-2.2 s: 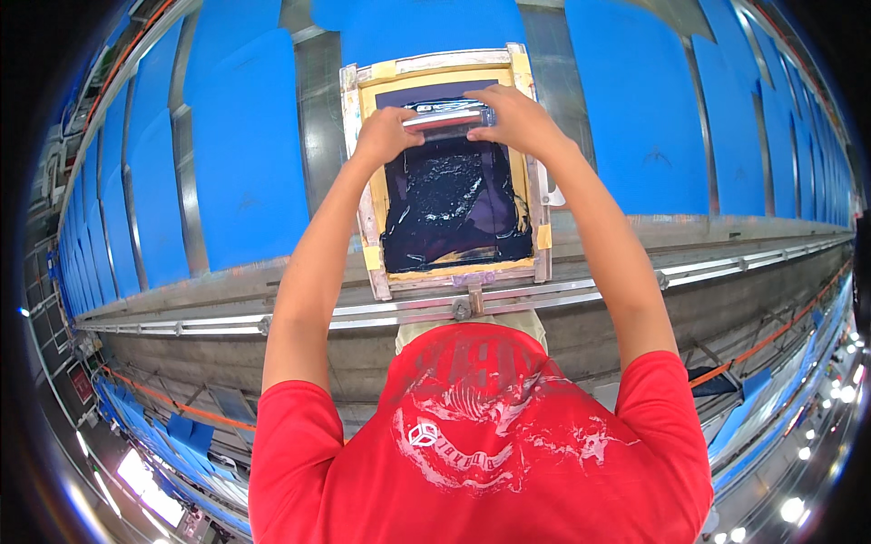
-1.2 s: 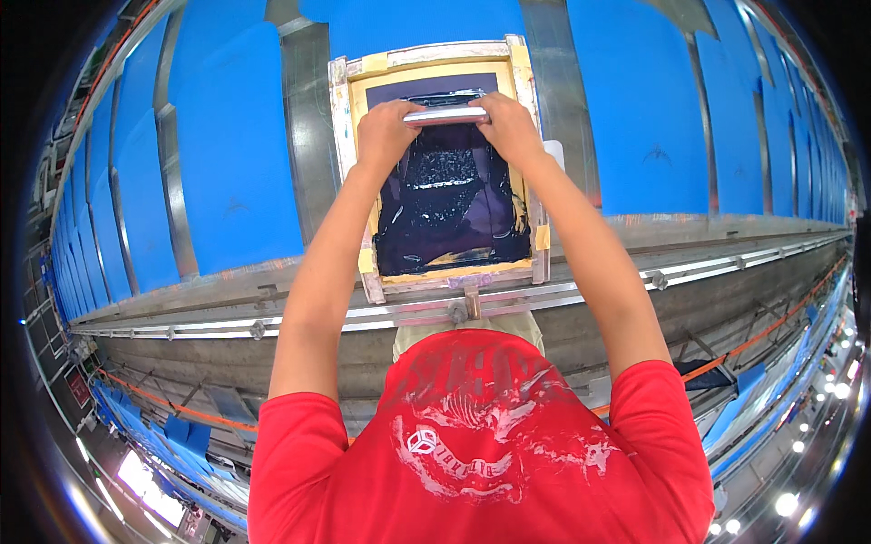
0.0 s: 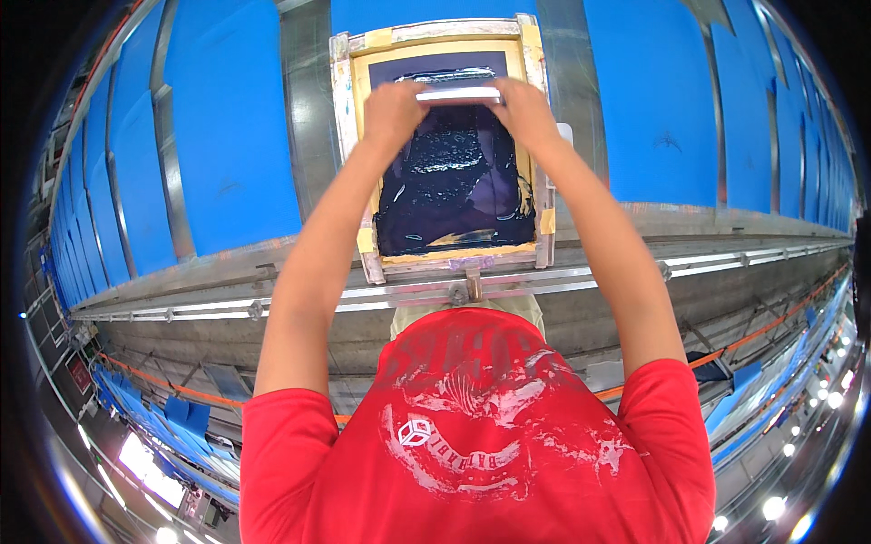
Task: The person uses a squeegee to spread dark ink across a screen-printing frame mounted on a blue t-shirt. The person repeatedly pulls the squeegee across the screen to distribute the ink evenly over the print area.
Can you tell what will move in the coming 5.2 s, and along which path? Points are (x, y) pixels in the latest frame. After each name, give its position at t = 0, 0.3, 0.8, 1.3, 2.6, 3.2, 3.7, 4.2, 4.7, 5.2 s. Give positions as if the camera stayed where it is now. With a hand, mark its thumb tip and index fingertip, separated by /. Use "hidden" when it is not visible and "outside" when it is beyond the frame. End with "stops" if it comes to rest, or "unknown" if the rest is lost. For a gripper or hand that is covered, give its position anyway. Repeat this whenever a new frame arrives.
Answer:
metal-handled squeegee: (457, 95) (462, 193) (461, 204) (466, 212) (451, 66) (456, 201) (464, 196) (445, 229) (286, 247) (263, 249)
wooden screen-printing frame: (446, 152) (446, 152) (447, 147) (458, 131) (446, 144) (446, 144) (449, 140) (429, 139) (269, 175) (261, 178)
left hand: (426, 103)/(426, 91) (427, 197)/(434, 185) (436, 216)/(439, 197) (434, 230)/(440, 208) (422, 80)/(424, 64) (423, 204)/(430, 192) (434, 216)/(444, 190) (413, 242)/(427, 219) (263, 262)/(268, 244) (241, 262)/(247, 246)
right hand: (489, 100)/(489, 88) (499, 203)/(491, 182) (552, 109)/(553, 100) (573, 112)/(573, 111) (485, 80)/(484, 58) (490, 212)/(482, 191) (561, 122)/(568, 111) (551, 95)/(546, 91) (341, 135)/(344, 127) (312, 152)/(314, 143)

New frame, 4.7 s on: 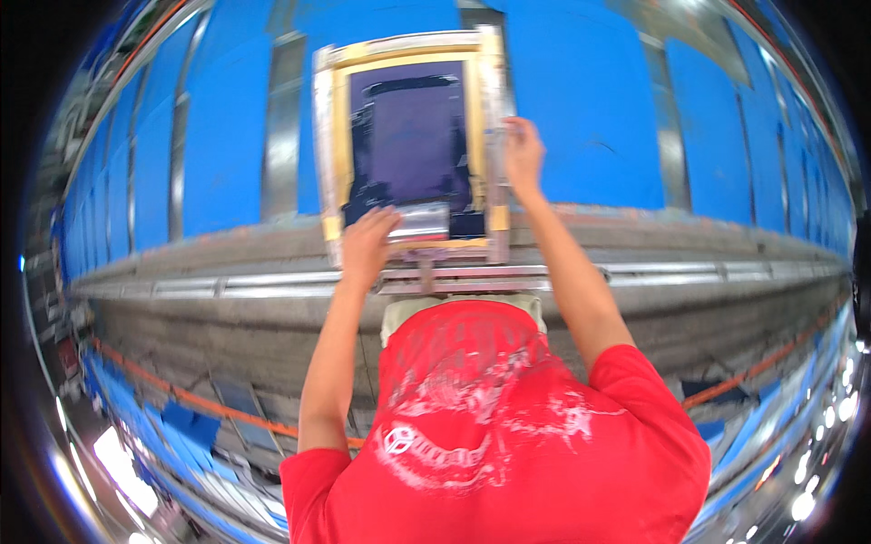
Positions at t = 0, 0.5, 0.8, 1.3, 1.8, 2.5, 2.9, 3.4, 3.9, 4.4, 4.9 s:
metal-handled squeegee: (416, 223) (377, 226) (372, 222) (365, 235) (359, 246) (357, 240) (396, 224) (340, 222) (370, 208) (382, 133) (392, 116)
wooden screen-printing frame: (411, 147) (392, 152) (397, 148) (401, 146) (401, 146) (400, 150) (390, 153) (385, 156) (388, 161) (381, 161) (381, 161)
left hand: (382, 236)/(398, 215) (345, 235)/(360, 218) (341, 227)/(357, 212) (333, 246)/(352, 223) (330, 250)/(350, 229) (334, 246)/(349, 227) (367, 240)/(384, 218) (325, 242)/(327, 224) (356, 223)/(360, 205) (359, 147)/(367, 132) (367, 119)/(374, 104)
right hand: (511, 123)/(507, 119) (466, 135)/(466, 128) (466, 140)/(476, 123) (704, 224)/(718, 202) (647, 128)/(664, 136) (456, 143)/(457, 135) (461, 128)/(460, 125) (468, 125)/(463, 121) (476, 128)/(473, 127) (450, 122)/(458, 101) (416, 122)/(414, 108)

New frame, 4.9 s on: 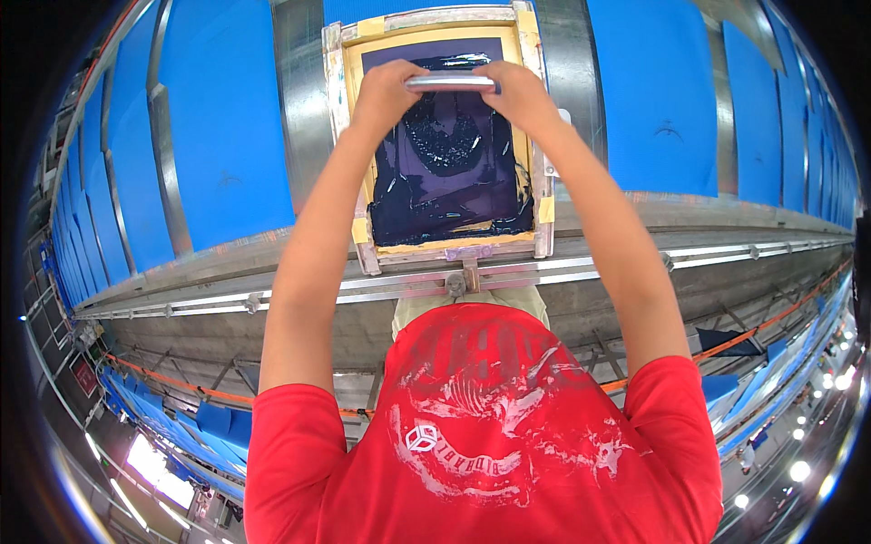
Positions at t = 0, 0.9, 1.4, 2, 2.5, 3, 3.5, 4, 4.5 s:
metal-handled squeegee: (450, 84) (450, 84) (454, 181) (450, 132) (429, 107) (443, 125) (402, 187) (386, 186) (368, 129)
wooden screen-printing frame: (441, 139) (441, 139) (441, 139) (441, 139) (437, 137) (438, 132) (377, 127) (375, 125) (384, 128)
left hand: (417, 87)/(425, 69) (409, 94)/(420, 73) (415, 186)/(426, 171) (414, 137)/(420, 121) (400, 122)/(401, 103) (408, 150)/(415, 126) (363, 207)/(372, 182) (347, 208)/(354, 181) (328, 152)/(336, 122)
right hand: (483, 94)/(478, 75) (487, 89)/(481, 73) (491, 195)/(483, 169) (485, 141)/(478, 121) (542, 114)/(553, 99) (557, 87)/(555, 83) (518, 86)/(517, 84) (512, 87)/(512, 84) (506, 100)/(515, 88)

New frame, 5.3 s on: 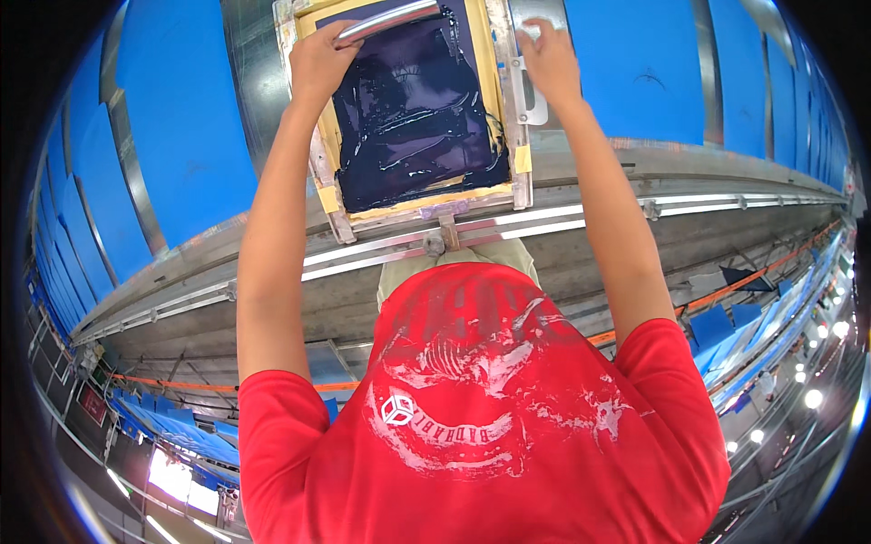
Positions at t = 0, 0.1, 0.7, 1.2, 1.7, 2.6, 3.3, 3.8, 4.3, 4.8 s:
metal-handled squeegee: (388, 22) (388, 27) (393, 46) (409, 37) (411, 97) (406, 48) (425, 156) (432, 162) (352, 155) (389, 111)
left hand: (361, 39)/(358, 20) (360, 44)/(357, 26) (361, 65)/(358, 45) (375, 47)/(378, 29) (375, 108)/(383, 89) (368, 62)/(375, 42) (395, 170)/(400, 146) (409, 192)/(419, 160) (344, 183)/(339, 168) (370, 116)/(374, 108)
right hand: (517, 35)/(531, 29) (515, 50)/(524, 45) (513, 57)/(524, 45) (444, 45)/(441, 29) (453, 101)/(441, 79) (446, 51)/(439, 34) (458, 167)/(448, 140) (512, 55)/(524, 43) (500, 57)/(512, 43) (502, 61)/(512, 47)

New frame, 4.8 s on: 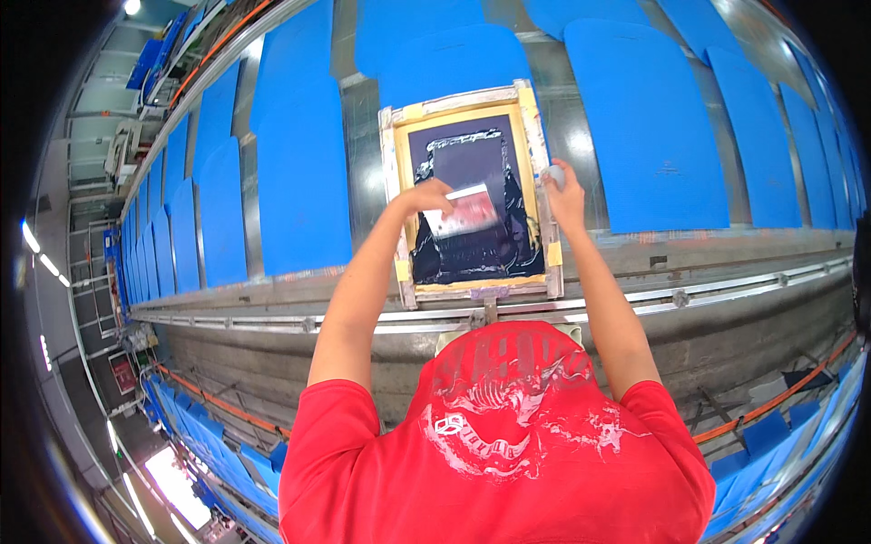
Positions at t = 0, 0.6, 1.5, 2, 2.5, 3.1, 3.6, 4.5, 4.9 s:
metal-handled squeegee: (460, 212) (475, 234) (473, 255) (459, 256) (459, 226) (471, 190) (465, 162) (464, 150) (470, 239)
left hand: (445, 213)/(449, 209) (459, 252)/(469, 231) (449, 270)/(458, 248) (434, 270)/(442, 249) (436, 237)/(443, 221) (447, 196)/(451, 183) (440, 169)/(444, 151) (439, 159)/(443, 143) (446, 244)/(450, 233)
right hand: (545, 174)/(554, 162) (555, 150)/(553, 148) (554, 173)/(555, 170) (542, 169)/(540, 164) (545, 180)/(547, 172) (493, 196)/(489, 180) (495, 164)/(489, 151) (491, 153)/(485, 140) (496, 250)/(493, 228)

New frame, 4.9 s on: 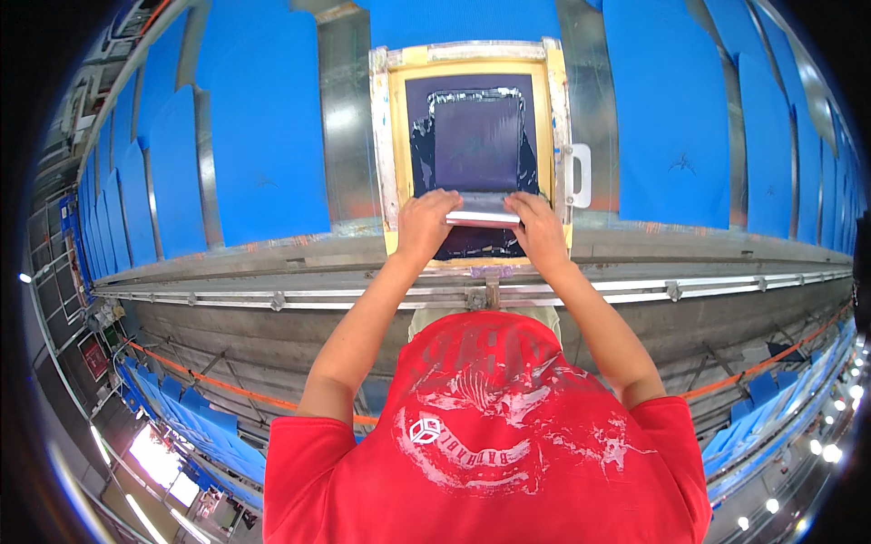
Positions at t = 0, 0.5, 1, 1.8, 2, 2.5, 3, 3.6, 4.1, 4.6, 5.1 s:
metal-handled squeegee: (482, 211) (467, 116) (410, 230) (372, 226) (363, 203) (397, 173) (398, 179) (395, 123) (395, 154) (400, 153) (402, 214)
wooden screen-printing frame: (474, 158) (472, 155) (395, 156) (394, 163) (398, 165) (389, 170) stops
left hand: (452, 214)/(458, 202) (447, 135)/(448, 112) (386, 248)/(392, 226) (357, 244)/(356, 228) (355, 228)/(349, 215) (368, 184)/(380, 166) (373, 183)/(382, 169) (370, 131)/(373, 115) (369, 162)/(372, 144) (374, 159)/(378, 144) (378, 223)/(382, 204)
right hand: (510, 225)/(510, 200) (572, 137)/(570, 131) (504, 122)/(500, 119) (494, 134)/(492, 130) (491, 132)/(489, 128) (440, 133)/(454, 104) (429, 186)/(420, 168) (425, 126)/(420, 111) (430, 156)/(423, 139) (429, 158)/(424, 145) (487, 146)/(502, 130)

